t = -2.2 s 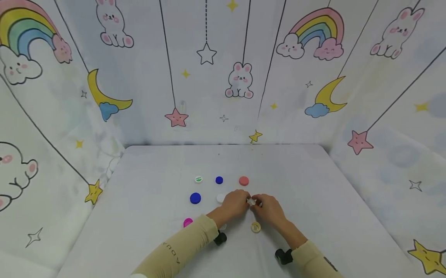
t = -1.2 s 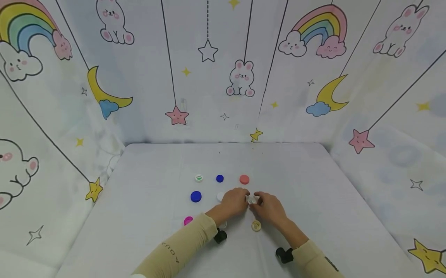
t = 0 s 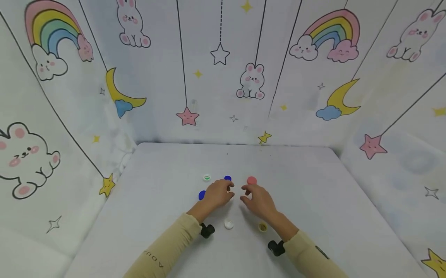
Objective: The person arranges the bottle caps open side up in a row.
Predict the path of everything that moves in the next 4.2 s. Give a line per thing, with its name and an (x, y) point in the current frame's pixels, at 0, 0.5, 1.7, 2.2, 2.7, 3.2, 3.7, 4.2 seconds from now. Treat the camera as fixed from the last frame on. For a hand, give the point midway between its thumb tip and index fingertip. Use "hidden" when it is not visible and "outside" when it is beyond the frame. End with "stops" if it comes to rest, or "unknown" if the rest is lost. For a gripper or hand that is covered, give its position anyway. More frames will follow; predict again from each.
large white bottle cap: (228, 197) (228, 197) (230, 196) (230, 196) (231, 191) stops
left hand: (235, 191) (230, 194) (229, 199) (229, 198) (231, 192) (232, 190) (232, 188) (230, 187)
right hand: (243, 195) (237, 195) (234, 199) (233, 198) (234, 192) (235, 190) stops

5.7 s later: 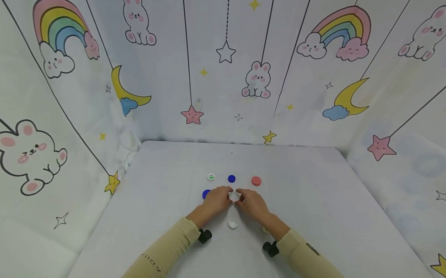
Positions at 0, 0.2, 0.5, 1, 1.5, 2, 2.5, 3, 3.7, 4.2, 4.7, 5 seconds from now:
left hand: (233, 197) (233, 198) (233, 199) (233, 200) (229, 197) (215, 195) (207, 195) (206, 197) (207, 197) (206, 192) (206, 189) (206, 187)
right hand: (237, 198) (237, 199) (238, 200) (238, 201) (237, 198) (224, 195) (217, 194) (214, 196) (212, 196) (210, 191) (210, 188) (209, 186)

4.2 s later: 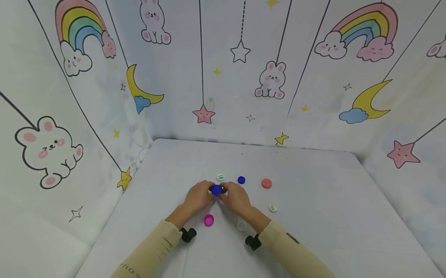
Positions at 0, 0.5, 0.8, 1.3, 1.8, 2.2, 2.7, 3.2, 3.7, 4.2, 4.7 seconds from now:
large blue bottle cap: (217, 190) (216, 187) (217, 186) (216, 185) (214, 187) (215, 187) (215, 190) (215, 194) (215, 197) stops

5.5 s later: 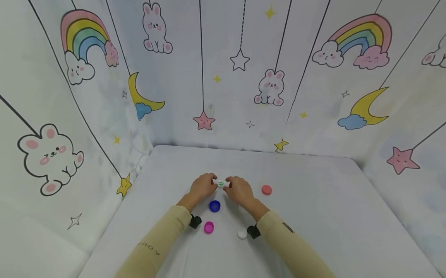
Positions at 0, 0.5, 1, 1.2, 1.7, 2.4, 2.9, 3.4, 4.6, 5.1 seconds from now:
right hand: (226, 186) (225, 184) (225, 185) (225, 185) (224, 184) (221, 179) (222, 178) (219, 176) (219, 178) (219, 180)

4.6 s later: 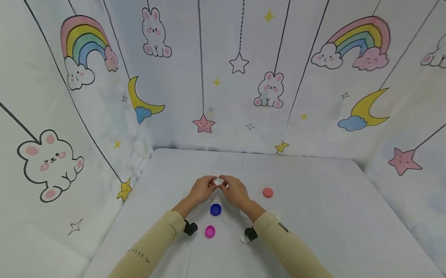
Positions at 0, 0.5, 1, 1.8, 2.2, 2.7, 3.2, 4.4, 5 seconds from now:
white bottle cap with green logo: (218, 181) (218, 183) (216, 187) (216, 190) (216, 189) hidden hidden (215, 191) (215, 191)
left hand: (218, 183) (218, 185) (216, 189) (216, 191) (214, 190) (221, 186) (236, 185) (241, 192) (242, 191)
right hand: (220, 182) (220, 183) (218, 188) (218, 191) (219, 190) (228, 185) (247, 184) (246, 191) (246, 191)

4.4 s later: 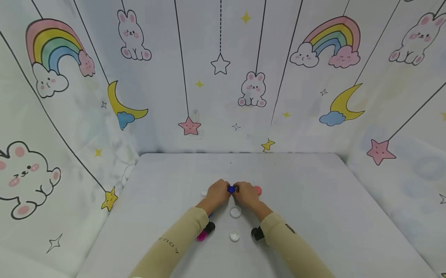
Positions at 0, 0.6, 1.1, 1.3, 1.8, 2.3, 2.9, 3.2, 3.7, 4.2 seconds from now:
left hand: (231, 192) (231, 191) (232, 186) (232, 185) (233, 183) (232, 184) (231, 184) (233, 185) (234, 188) (233, 190)
right hand: (235, 191) (235, 191) (234, 186) (235, 184) (234, 184) (236, 180) (233, 185) (234, 186) (234, 188) (236, 190)

